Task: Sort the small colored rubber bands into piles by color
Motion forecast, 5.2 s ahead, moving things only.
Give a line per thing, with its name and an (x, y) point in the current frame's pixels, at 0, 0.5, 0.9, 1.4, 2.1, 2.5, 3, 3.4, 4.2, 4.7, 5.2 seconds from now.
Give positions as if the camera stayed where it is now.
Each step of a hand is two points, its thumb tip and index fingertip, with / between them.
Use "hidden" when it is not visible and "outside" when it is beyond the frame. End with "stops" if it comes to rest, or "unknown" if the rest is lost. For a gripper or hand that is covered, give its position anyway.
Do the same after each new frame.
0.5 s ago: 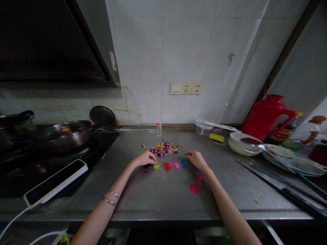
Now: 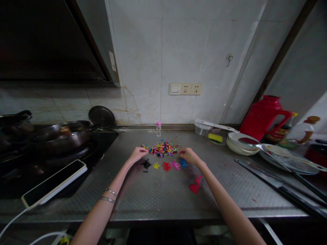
small pink rubber band: hidden hidden (176, 152) (177, 160) hidden hidden hidden hidden hidden hidden hidden
small pink rubber band: hidden hidden hidden hidden (161, 152) (175, 161) hidden hidden hidden hidden hidden
left hand: (148, 152)/(149, 152) (148, 153)/(149, 153) (149, 154)/(150, 154) (156, 156)/(157, 156) (162, 154)/(163, 154) (175, 162)/(176, 162) (160, 151)/(163, 151) (156, 150)/(158, 150) (151, 149)/(154, 149) (150, 149)/(153, 149) (153, 151)/(155, 150)
right hand: (182, 156)/(178, 155) (175, 155)/(174, 156) (178, 153)/(177, 154) (181, 162)/(178, 163) (182, 158)/(179, 159) (183, 158)/(179, 159) (184, 158)/(181, 159) (176, 165)/(172, 164) (179, 158)/(175, 157) (178, 154)/(174, 153) (174, 153)/(170, 153)

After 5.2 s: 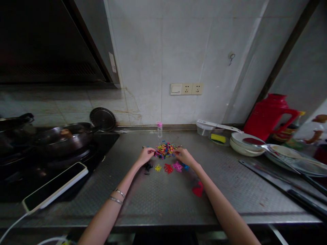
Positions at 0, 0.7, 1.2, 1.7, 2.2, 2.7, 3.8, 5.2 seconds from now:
small blue rubber band: hidden hidden hidden (176, 153) (174, 154) (173, 153) (188, 159) hidden
left hand: (154, 153)/(157, 152) (162, 158)/(164, 160) (173, 157)/(174, 157) (171, 158)/(173, 156) (163, 152)/(164, 152) (164, 153)/(165, 154) (165, 159)/(164, 160) (181, 157)/(182, 157)
right hand: (176, 154)/(172, 154) (177, 156)/(172, 155) (183, 152)/(179, 151) (180, 155)/(176, 153) (176, 156)/(173, 152) (176, 155)/(172, 152) (193, 161)/(187, 159) (196, 161)/(190, 160)

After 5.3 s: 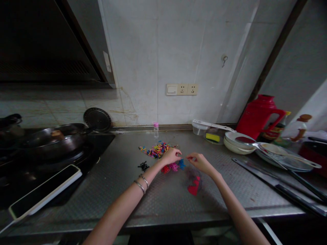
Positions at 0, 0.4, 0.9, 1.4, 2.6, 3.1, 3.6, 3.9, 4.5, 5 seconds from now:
small black rubber band: hidden hidden hidden hidden (153, 158) (140, 164) hidden hidden hidden hidden
left hand: (181, 158)/(182, 155) (160, 146)/(160, 145) (156, 152)/(156, 152) (160, 159)/(161, 159) (152, 158)/(154, 161) (139, 163)/(141, 165) (152, 155)/(154, 157) (153, 153)/(155, 154) (150, 153)/(151, 156) (144, 150)/(145, 152)
right hand: (191, 160)/(185, 159) (180, 157)/(174, 154) (171, 158)/(168, 153) (175, 156)/(169, 154) (172, 155)/(171, 156) (169, 156)/(169, 156) (175, 153)/(174, 153) (184, 158)/(182, 159) (177, 154)/(175, 152) (176, 153)/(175, 153)

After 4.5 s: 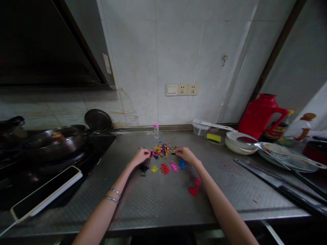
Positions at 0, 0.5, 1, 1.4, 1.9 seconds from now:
small black rubber band: (174, 153) (174, 153) (151, 160) hidden hidden
left hand: (150, 154)/(152, 156) (145, 151)/(146, 153) (144, 152)/(145, 154) (141, 150)/(142, 151) (140, 150)/(140, 150)
right hand: (178, 154)/(175, 153) (177, 153)/(175, 154) (154, 160)/(153, 161) (151, 162)/(149, 160) (176, 159)/(175, 159)

